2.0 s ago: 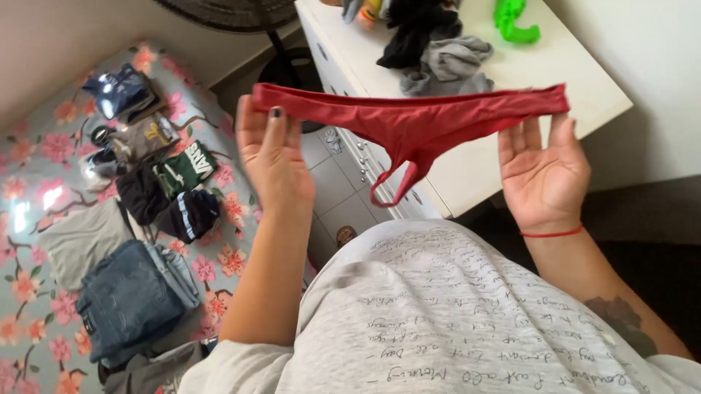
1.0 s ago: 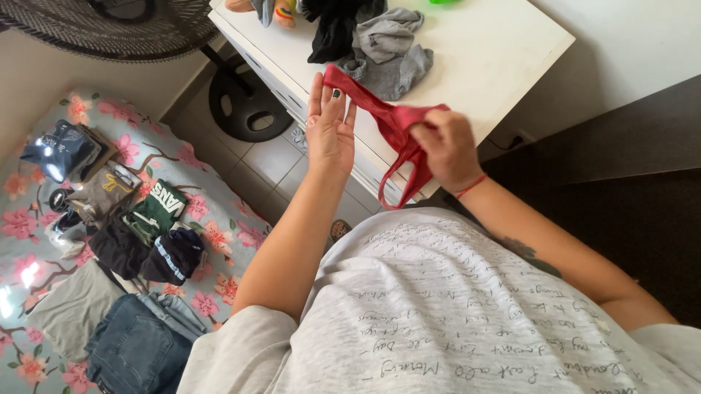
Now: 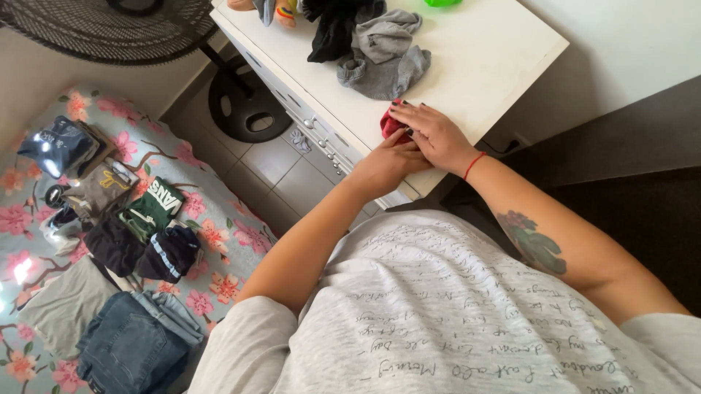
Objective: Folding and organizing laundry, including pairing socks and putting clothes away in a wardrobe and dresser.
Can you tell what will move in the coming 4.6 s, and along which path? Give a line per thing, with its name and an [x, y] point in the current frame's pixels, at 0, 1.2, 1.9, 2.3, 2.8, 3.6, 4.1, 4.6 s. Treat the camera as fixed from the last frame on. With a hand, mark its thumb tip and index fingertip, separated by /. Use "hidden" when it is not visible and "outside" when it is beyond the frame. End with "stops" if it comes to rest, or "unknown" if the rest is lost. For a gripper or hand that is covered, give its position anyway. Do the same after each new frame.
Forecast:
red thong underwear: [392, 120] [382, 152] [382, 157] [385, 156] [385, 158] [382, 160] [382, 160] [389, 124]
left hand: [412, 168]/[433, 168] [346, 197]/[347, 215] [358, 211]/[353, 211] [350, 217]/[353, 227] [350, 213]/[353, 218] [354, 220]/[336, 220] [345, 217]/[347, 219] [391, 197]/[410, 176]
right hand: [411, 128]/[392, 113] [386, 125]/[393, 94] [378, 145]/[391, 98] [375, 150]/[392, 103] [375, 147]/[390, 98] [375, 146]/[391, 100] [375, 146]/[391, 101] [391, 139]/[387, 105]

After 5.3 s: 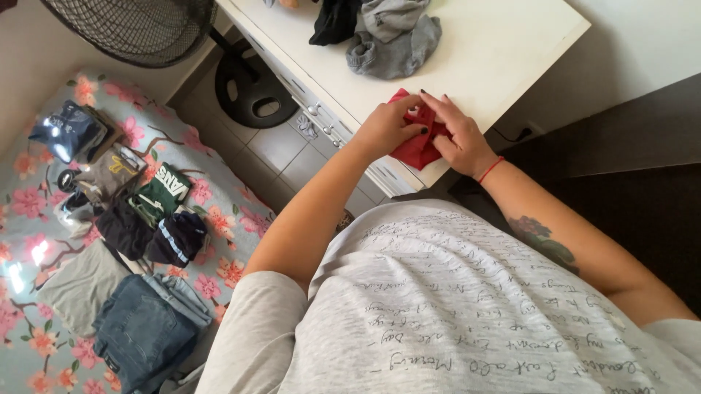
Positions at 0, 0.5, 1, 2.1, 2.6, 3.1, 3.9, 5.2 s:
red thong underwear: [417, 134] [406, 123] [380, 128] outside outside outside outside hidden
left hand: [425, 127]/[427, 103] [411, 134]/[384, 103] [364, 143]/[339, 131] outside outside outside outside [254, 34]/outside
right hand: [439, 136]/[416, 94] [412, 123]/[417, 97] [397, 125]/[404, 121] outside outside outside outside outside

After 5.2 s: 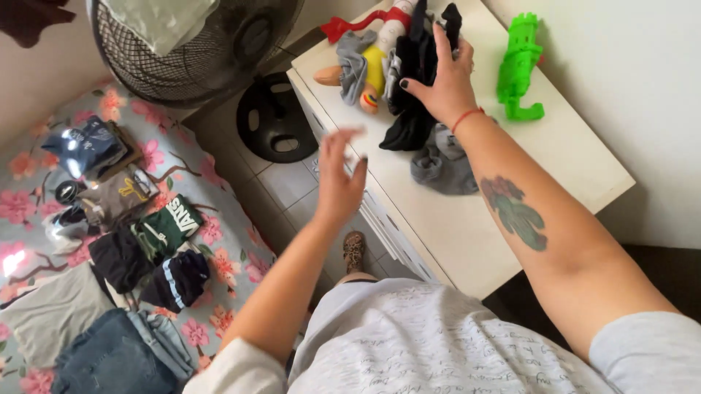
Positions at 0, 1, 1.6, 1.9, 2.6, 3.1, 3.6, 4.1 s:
gray ankle sock with black logo: [353, 60] [468, 142] [483, 240] [502, 227] [521, 229] [509, 241] [527, 278] [473, 229]
dark navy socks: [440, 38] [509, 123] stops
left hand: [360, 160]/[365, 131] [452, 150]/[457, 132] [466, 236]/[480, 206] [457, 223]/[460, 206] [484, 219]/[475, 215] [479, 227]/[477, 206] [516, 275]/[534, 271] [470, 233]/[470, 235]
right hand: [406, 82]/[438, 26] [483, 156]/[480, 136] [502, 213]/[489, 205] [527, 215]/[540, 220] [554, 218]/[541, 213] [526, 247]/[525, 235] [523, 232]/[505, 224] [583, 205]/[565, 218]

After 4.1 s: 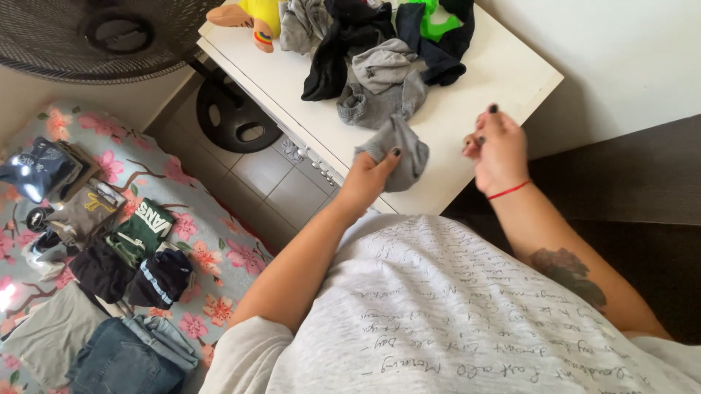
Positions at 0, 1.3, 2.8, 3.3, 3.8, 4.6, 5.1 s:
gray ankle sock with black logo: [394, 153] [399, 176] [436, 136] [458, 144] stops
gray ankle sock with black logo: [380, 103] [380, 103] [393, 111] [412, 128] [406, 143] [427, 140] [416, 151]
left hand: [392, 158]/[398, 162] [387, 170]/[399, 174] [371, 133]/[361, 115] [416, 147]/[421, 120] [367, 132]/[379, 131] [402, 160]/[416, 147] [399, 150]/[412, 143]
right hand: [492, 105]/[479, 123] [411, 158]/[418, 163] [400, 179]/[386, 172] [419, 126]/[417, 121] [434, 146]/[426, 139] [443, 115]/[444, 116] [418, 151]/[422, 158]

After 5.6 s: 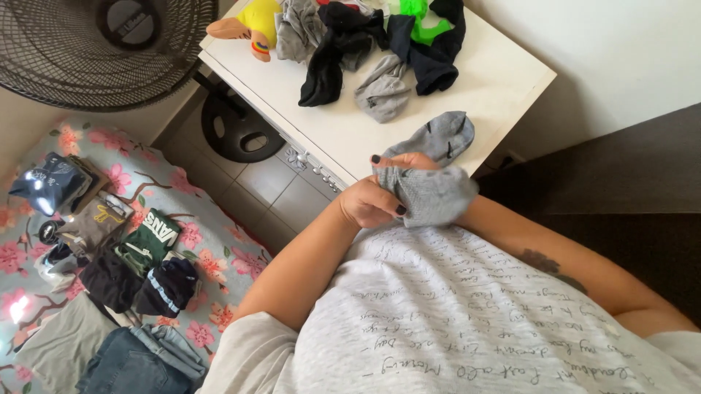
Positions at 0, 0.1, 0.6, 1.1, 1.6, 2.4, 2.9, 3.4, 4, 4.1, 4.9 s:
gray ankle sock with black logo: [436, 139] [436, 139] [429, 149] [424, 155] [421, 159] [407, 136] [377, 147] [403, 168] [404, 146] [407, 136] [420, 147]
gray ankle sock with black logo: [429, 195] [434, 185] [441, 133] [420, 152] [423, 150] [409, 139] [383, 153] [409, 173] [407, 148] [410, 138] [420, 147]
black sock: [325, 69] [325, 69] [325, 69] [325, 69] [325, 69] [325, 69] [325, 69] [325, 69] [325, 69] [332, 44] [343, 19]
left hand: [405, 212]/[432, 182] [404, 206]/[437, 171] [400, 138]/[395, 142] [382, 167]/[384, 166] [390, 180]/[382, 172] [402, 142]/[391, 134] [358, 142]/[373, 133] [375, 149]/[394, 131] [362, 89]/[362, 71] [333, 83]/[336, 60] [329, 60]/[344, 23]
right hand: [423, 119]/[409, 140] [442, 108]/[413, 134] [514, 84]/[500, 89] [461, 107]/[468, 109] [449, 130]/[455, 122] [416, 133]/[407, 135] [383, 118]/[375, 130] [413, 139]/[413, 143] [389, 153]/[390, 140] [387, 142]/[394, 128] [389, 77]/[376, 52]

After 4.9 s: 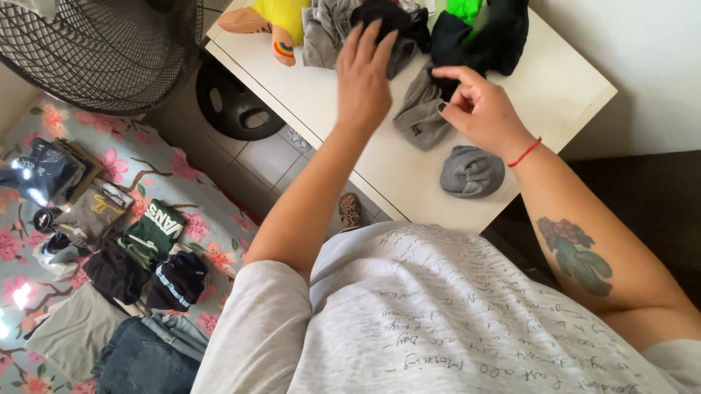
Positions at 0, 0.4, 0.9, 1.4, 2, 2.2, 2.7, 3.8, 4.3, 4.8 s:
light gray sock: [423, 112] [423, 112] [423, 112] [435, 94] [476, 102] [481, 111] [432, 145] [418, 161] [435, 186] [431, 154]
gray sock: [401, 55] [414, 58] [468, 100] [466, 130] [480, 123] stops
black sock: [383, 20] [401, 47] stops
crumpled pale gray socks: [325, 35] [326, 49] [336, 59] stops
left hand: [369, 75]/[392, 33] [389, 65]/[399, 56] [430, 114]/[428, 107] [413, 121]/[415, 107] [453, 129]/[436, 105] [433, 142]/[423, 160] [432, 159]/[428, 147] [391, 159]/[382, 152] [404, 178]/[433, 179] [383, 159]/[386, 152]
right hand: [445, 109]/[432, 77] [440, 96]/[452, 33] [500, 69]/[500, 62] [486, 124]/[500, 101] [494, 80]/[487, 80] [515, 69]/[515, 63] [437, 158]/[439, 145] [443, 155]/[446, 144] [422, 149]/[417, 150] [499, 102]/[482, 106]

